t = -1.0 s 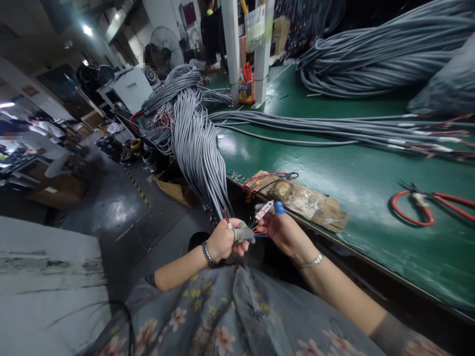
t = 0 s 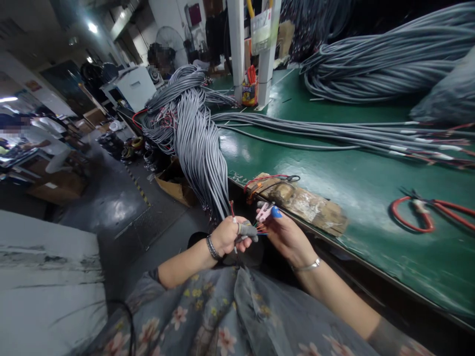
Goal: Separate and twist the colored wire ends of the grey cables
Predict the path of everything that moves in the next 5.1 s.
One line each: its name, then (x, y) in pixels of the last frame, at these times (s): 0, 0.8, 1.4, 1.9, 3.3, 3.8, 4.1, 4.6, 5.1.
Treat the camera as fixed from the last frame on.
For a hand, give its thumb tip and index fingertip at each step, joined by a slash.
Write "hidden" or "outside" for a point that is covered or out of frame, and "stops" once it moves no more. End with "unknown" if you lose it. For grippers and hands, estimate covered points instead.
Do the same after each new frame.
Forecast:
grey cable with colored wire ends: (247, 227) (243, 237) (243, 238) (242, 237) (243, 237) (248, 225) (249, 225) (248, 229) (245, 231)
left hand: (259, 230)/(254, 236) (251, 240)/(243, 246) (255, 238)/(245, 247) (253, 232)/(245, 246) (256, 238)/(246, 245) (258, 222)/(251, 231) (259, 224)/(252, 232) (258, 228)/(250, 237) (253, 230)/(248, 238)
right hand: (272, 207)/(263, 210) (273, 217)/(258, 224) (250, 234)/(251, 236) (250, 232)/(252, 235) (265, 227)/(256, 233) (270, 205)/(262, 214) (276, 207)/(260, 213) (281, 203)/(260, 210) (272, 206)/(262, 213)

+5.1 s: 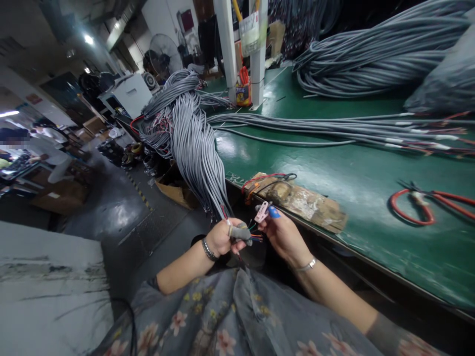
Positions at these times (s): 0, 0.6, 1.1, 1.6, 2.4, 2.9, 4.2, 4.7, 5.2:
grey cable with colored wire ends: (245, 232) (248, 227) (247, 240) (245, 242) (240, 237) (239, 238) (249, 229) stops
left hand: (252, 231)/(248, 239) (255, 225)/(252, 234) (258, 243)/(248, 250) (261, 252)/(250, 252) (256, 238)/(248, 246) (256, 240)/(247, 246) (264, 231)/(257, 238) (260, 231)/(253, 239) (261, 226)/(254, 233)
right hand: (269, 206)/(261, 214) (269, 205)/(258, 208) (266, 230)/(261, 243) (251, 239)/(255, 244) (247, 232)/(249, 237) (242, 231)/(247, 236) (270, 203)/(258, 212) (268, 207)/(260, 213) (270, 209)/(261, 214)

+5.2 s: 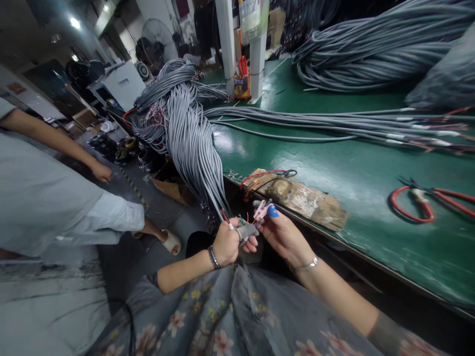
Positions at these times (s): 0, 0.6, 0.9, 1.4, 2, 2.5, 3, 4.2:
grey cable with colored wire ends: (247, 226) (247, 241) (243, 236) (241, 232) (241, 232) (240, 231) (241, 232) (247, 226)
left hand: (260, 224)/(253, 231) (270, 250)/(254, 252) (260, 236)/(249, 243) (254, 228)/(247, 237) (254, 228)/(247, 236) (255, 231)/(248, 237) (254, 230)/(247, 237) (260, 229)/(252, 233)
right hand: (269, 206)/(260, 212) (251, 235)/(253, 240) (256, 235)/(252, 232) (253, 228)/(256, 235) (250, 228)/(255, 234) (253, 225)/(252, 230) (252, 227)/(254, 232) (275, 204)/(257, 208)

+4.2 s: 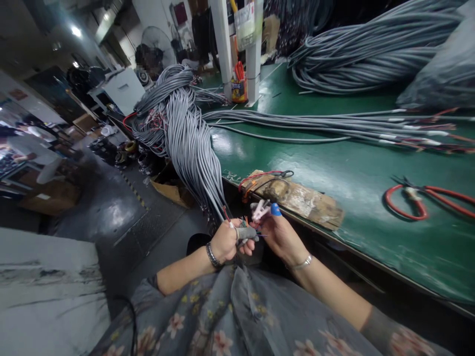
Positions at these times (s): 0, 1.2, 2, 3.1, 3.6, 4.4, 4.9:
right hand: (273, 204)/(256, 209) (269, 203)/(258, 208) (272, 203)/(255, 207) (249, 233)/(252, 236) (267, 211)/(253, 219) (268, 206)/(257, 208) (272, 204)/(257, 209)

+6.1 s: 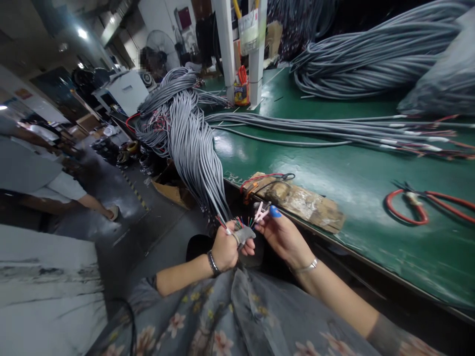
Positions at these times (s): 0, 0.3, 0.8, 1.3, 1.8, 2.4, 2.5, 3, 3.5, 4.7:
grey cable with colored wire ends: hidden hidden hidden hidden hidden (235, 260) (235, 264) (233, 256) (247, 250) (248, 245)
left hand: (255, 227)/(249, 233) (257, 224)/(249, 230) (252, 227)/(246, 233) (254, 222)/(248, 230) (251, 227)/(246, 234) (236, 230)/(237, 237) (240, 238)/(239, 245) (238, 250)/(233, 256) (248, 253)/(251, 252) (263, 250)/(256, 256)

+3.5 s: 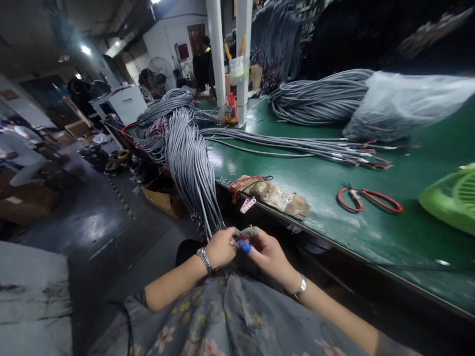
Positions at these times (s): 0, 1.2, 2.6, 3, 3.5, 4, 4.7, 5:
grey cable with colored wire ends: (236, 240) (237, 234) (231, 228) (233, 231) (232, 230) (233, 233) (232, 228) (238, 224)
left hand: (237, 246)/(240, 245) (249, 235)/(244, 246) (238, 224)/(235, 235) (242, 231)/(237, 240) (238, 226)/(234, 235) (244, 235)/(237, 243) (238, 226)/(231, 236) (242, 223)/(236, 230)
right hand: (238, 243)/(240, 242) (242, 225)/(242, 231) (239, 225)/(242, 231) (238, 225)/(239, 232) (240, 233)/(245, 241) (235, 227)/(237, 230) (259, 205)/(248, 216) (253, 198)/(242, 209)

